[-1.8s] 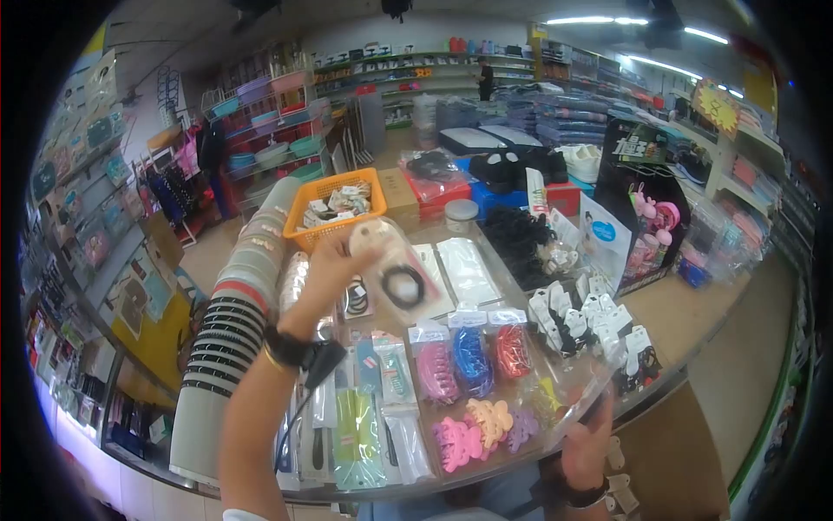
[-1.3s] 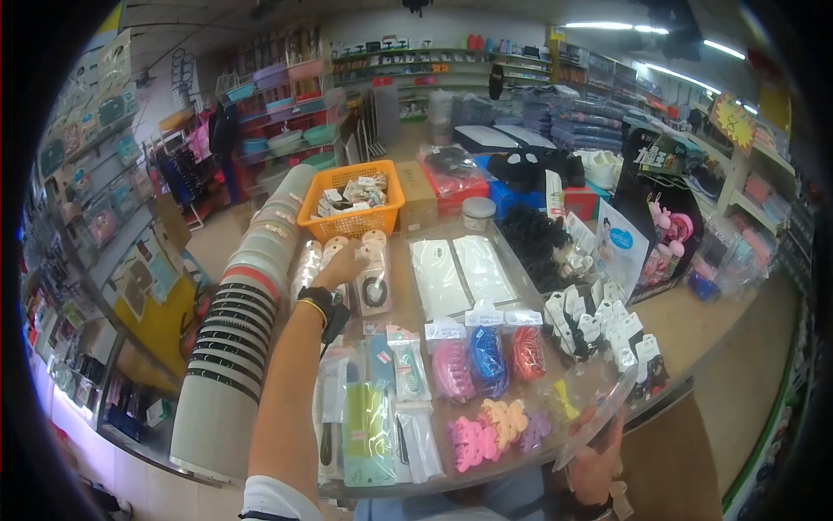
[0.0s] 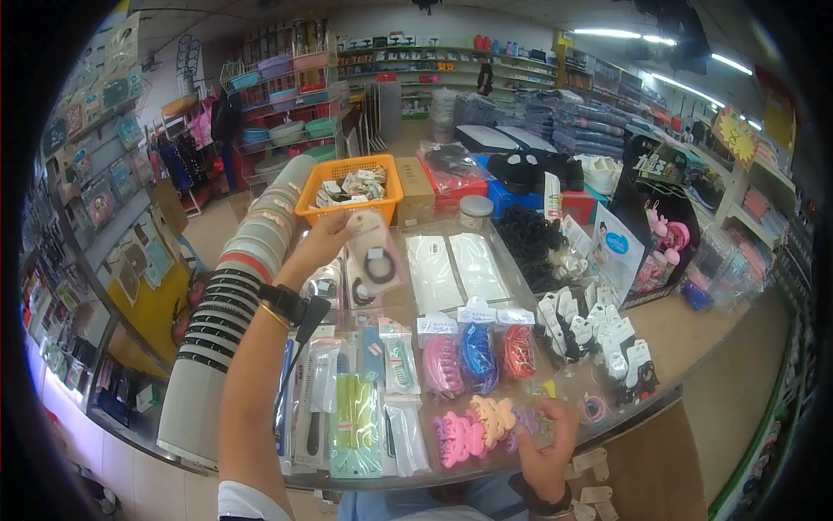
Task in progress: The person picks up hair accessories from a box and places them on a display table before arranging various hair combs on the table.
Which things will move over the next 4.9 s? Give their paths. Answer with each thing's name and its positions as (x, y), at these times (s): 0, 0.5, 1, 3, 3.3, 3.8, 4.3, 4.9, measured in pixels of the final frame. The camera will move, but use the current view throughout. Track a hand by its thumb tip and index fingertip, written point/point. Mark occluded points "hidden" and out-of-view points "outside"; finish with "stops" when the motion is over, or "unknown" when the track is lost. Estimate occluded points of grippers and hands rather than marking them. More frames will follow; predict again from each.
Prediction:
pink pack of black hair ties: (374, 259) (366, 281) hidden hidden hidden hidden hidden hidden
pack of brown hair ties: hidden hidden hidden (587, 514) (574, 490) (567, 485) (574, 482) (580, 479)
left hand: (356, 227)/(360, 217) (353, 274)/(350, 254) (373, 303)/(378, 301) (551, 418)/(556, 388) (535, 416)/(542, 385) (514, 415)/(520, 387) (515, 414)/(521, 387) (536, 384)/(539, 362)
right hand: (520, 429)/(543, 403) (519, 429)/(533, 411) (522, 429)/(534, 412) (585, 515)/outside (561, 494)/(569, 491) (556, 483)/(557, 491) (563, 475)/(568, 489) (567, 476)/(576, 484)

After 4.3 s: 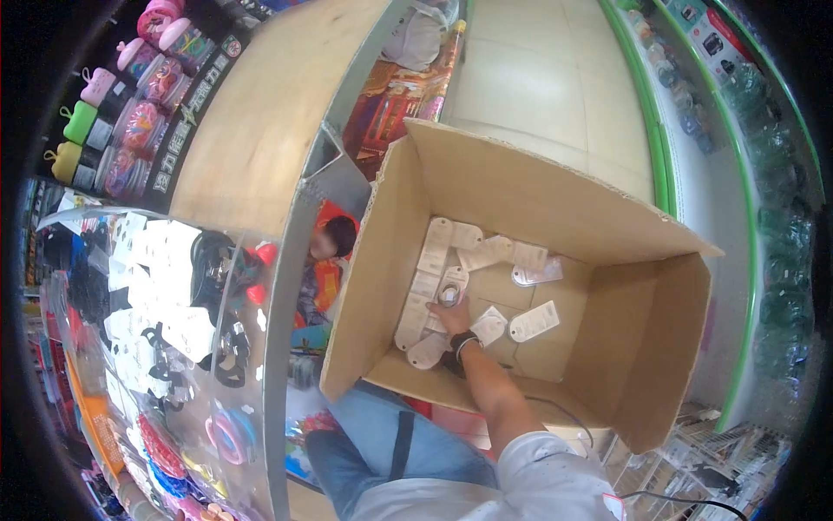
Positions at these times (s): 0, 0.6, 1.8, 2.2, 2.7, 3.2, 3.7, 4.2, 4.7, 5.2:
pack of purple hair ties: (413, 320) (416, 323) hidden hidden hidden (80, 377) (89, 362) hidden hidden hidden
pack of wide black hair ties: (428, 349) (438, 356) hidden hidden hidden hidden hidden hidden hidden (97, 359)
pack of thin dark hair ties: hidden hidden hidden hidden (72, 426) (68, 411) (71, 408) (69, 395) (81, 392) (83, 409)
left hand: outside/(183, 520) (178, 511)/(158, 485) unknown

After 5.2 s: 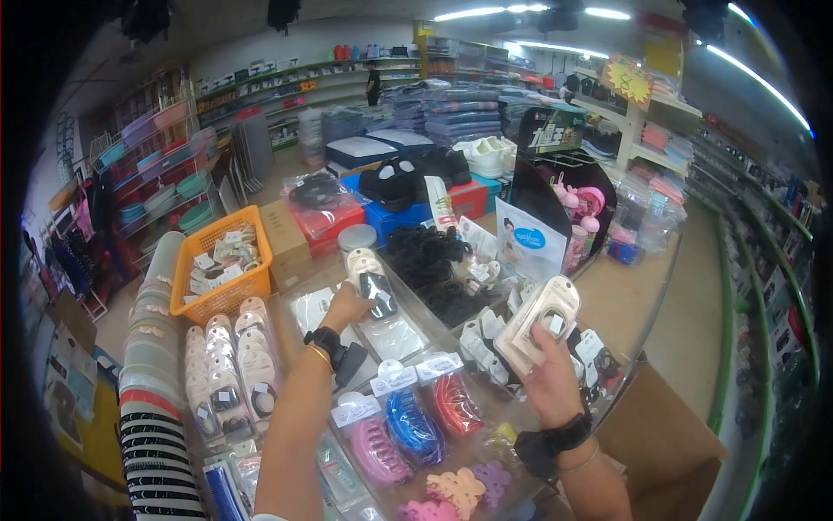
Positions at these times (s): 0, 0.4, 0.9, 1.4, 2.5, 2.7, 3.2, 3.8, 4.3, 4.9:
pack of brown hair ties: (549, 319) (539, 322) (500, 335) (475, 345) (387, 311) (390, 309) (384, 294) hidden hidden hidden
pack of thin dark hair ties: (521, 328) (513, 329) hidden hidden (487, 348) (488, 345) (468, 355) (398, 313) (398, 321) (390, 310)
left hand: (375, 303)/(359, 297) (380, 299)/(357, 295) (442, 308)/(447, 284) (448, 300)/(442, 292) (381, 305)/(366, 274) (381, 294)/(368, 262) (448, 330)/(452, 313) (385, 295)/(380, 271) (402, 337)/(398, 285) (395, 333)/(386, 281)
right hand: (540, 327)/(538, 311) (533, 330)/(525, 315) (488, 365)/(502, 321) (473, 380)/(480, 333) (488, 373)/(492, 328) (489, 371)/(493, 325) (488, 377)/(468, 349) (503, 351)/(491, 344) (501, 354)/(490, 348) (498, 358)/(488, 354)

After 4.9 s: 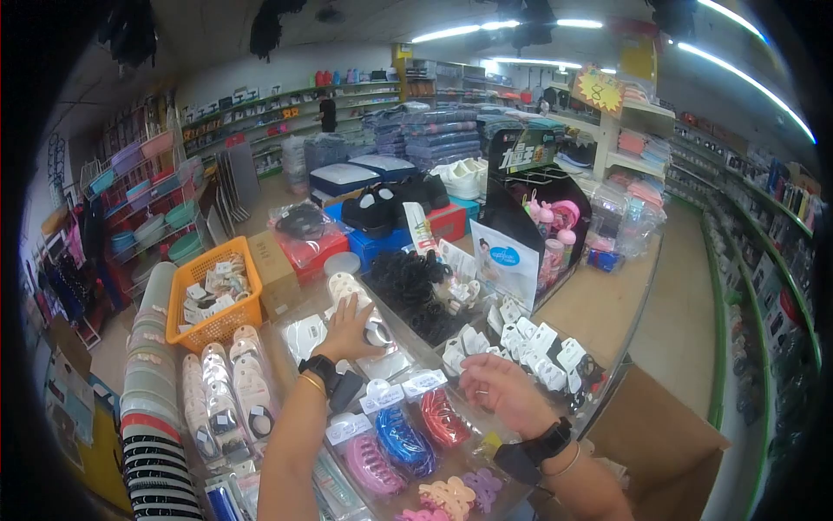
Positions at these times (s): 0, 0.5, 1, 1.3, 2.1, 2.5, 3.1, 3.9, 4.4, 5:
pack of black hair bands: hidden hidden hidden hidden (596, 465) (596, 465) (596, 465) (590, 467) (602, 420) (413, 373)
beige pack of black hair ties: hidden hidden hidden (613, 500) (603, 504) (587, 496) (574, 507) (610, 485) (660, 436) (488, 359)
beige hair tie pack: hidden hidden hidden hidden (580, 495) (580, 495) (577, 493) (616, 458) (657, 361) (489, 274)
beige hair tie pack: hidden hidden hidden hidden (571, 519) (571, 519) outside (585, 499) (607, 439) (447, 303)
left hand: (381, 354)/(371, 305) (381, 328)/(365, 287) (389, 327)/(399, 288) (502, 394)/(493, 357) (489, 406)/(473, 369) unknown
right hand: (475, 370)/(466, 367) (610, 416)/(604, 397) (625, 470)/(623, 475) (600, 495)/(618, 490) (602, 505)/(619, 520) (588, 499)/(588, 493) (571, 518)/(584, 496) (608, 486)/(612, 467) (650, 443)/(620, 402) (483, 347)/(460, 323)

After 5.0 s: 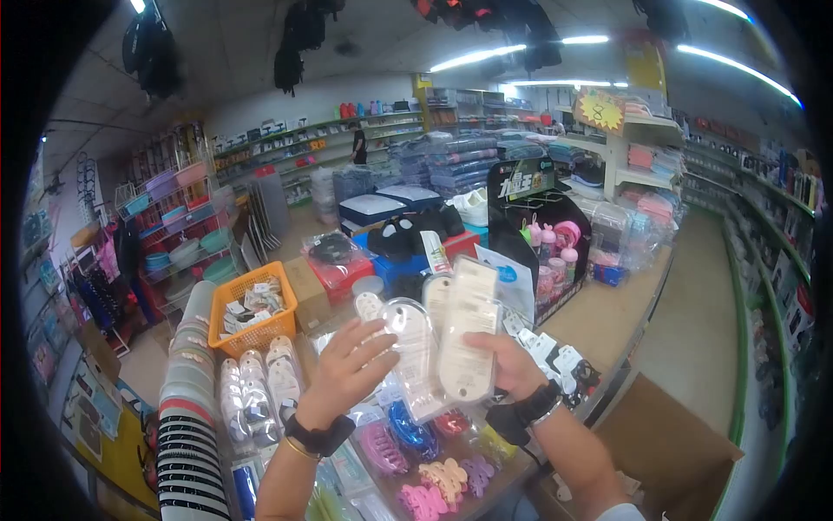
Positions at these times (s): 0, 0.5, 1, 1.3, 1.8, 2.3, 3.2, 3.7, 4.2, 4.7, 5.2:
pack of black hair bands: (411, 358) (390, 333) (397, 345) (403, 348) (416, 338) (416, 338) hidden hidden hidden hidden hidden
beige pack of black hair ties: (467, 346) (486, 333) (484, 335) (482, 337) (481, 347) (392, 291) (401, 346) (395, 339) stops
beige hair tie pack: (474, 284) (507, 287) (509, 289) (506, 290) (491, 301) (505, 324) (487, 330) (471, 338) (333, 295) (346, 327) (350, 327)
beige hair tie pack: (440, 306) (469, 305) (471, 304) (469, 305) (457, 311) (480, 312) (464, 315) (442, 323) (460, 335) (459, 341) (453, 339)
left hand: (383, 364)/(393, 361) (366, 324)/(377, 316) (400, 349)/(407, 331) (407, 351)/(409, 317) (452, 374)/(470, 360) (364, 280)/(364, 276) (385, 333)/(384, 310) (443, 373)/(458, 364) (308, 273)/(307, 266) (327, 309)/(323, 305) (343, 314)/(333, 296)
right hand: (467, 340)/(452, 323) (489, 324)/(482, 311) (487, 328)/(485, 311) (484, 329)/(484, 312) (501, 311)/(471, 310) (500, 320)/(496, 310) (485, 328)/(482, 317) (466, 334)/(458, 333) (464, 335)/(454, 347) stops

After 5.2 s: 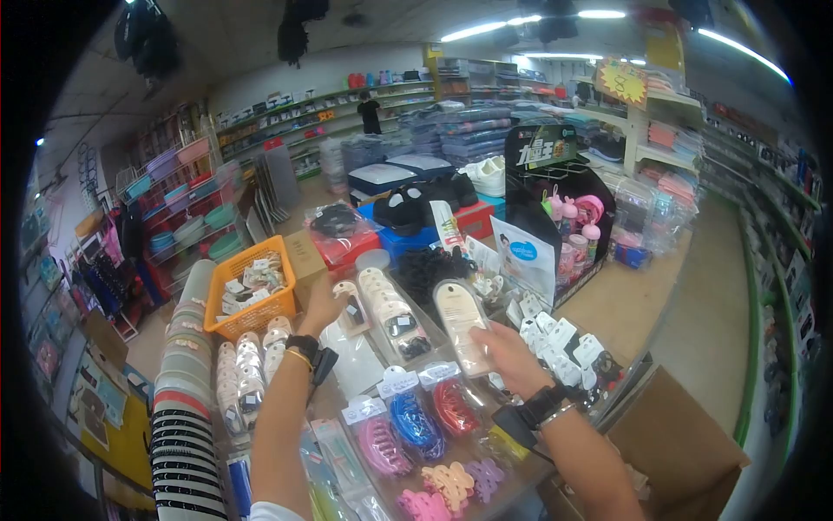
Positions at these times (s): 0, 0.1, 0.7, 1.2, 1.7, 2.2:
beige hair tie pack: (465, 327) (461, 328) (450, 323) (395, 293) (350, 312) (353, 309)
left hand: (343, 292)/(333, 273) (374, 303)/(368, 268) (423, 363)/(430, 340) (401, 306)/(384, 279) (371, 327)/(347, 317) (354, 307)/(333, 292)
right hand: (474, 328)/(466, 332) (477, 329)/(467, 328) (466, 340)/(452, 328) (456, 349)/(443, 357) (473, 341)/(463, 344) (495, 322)/(485, 324)

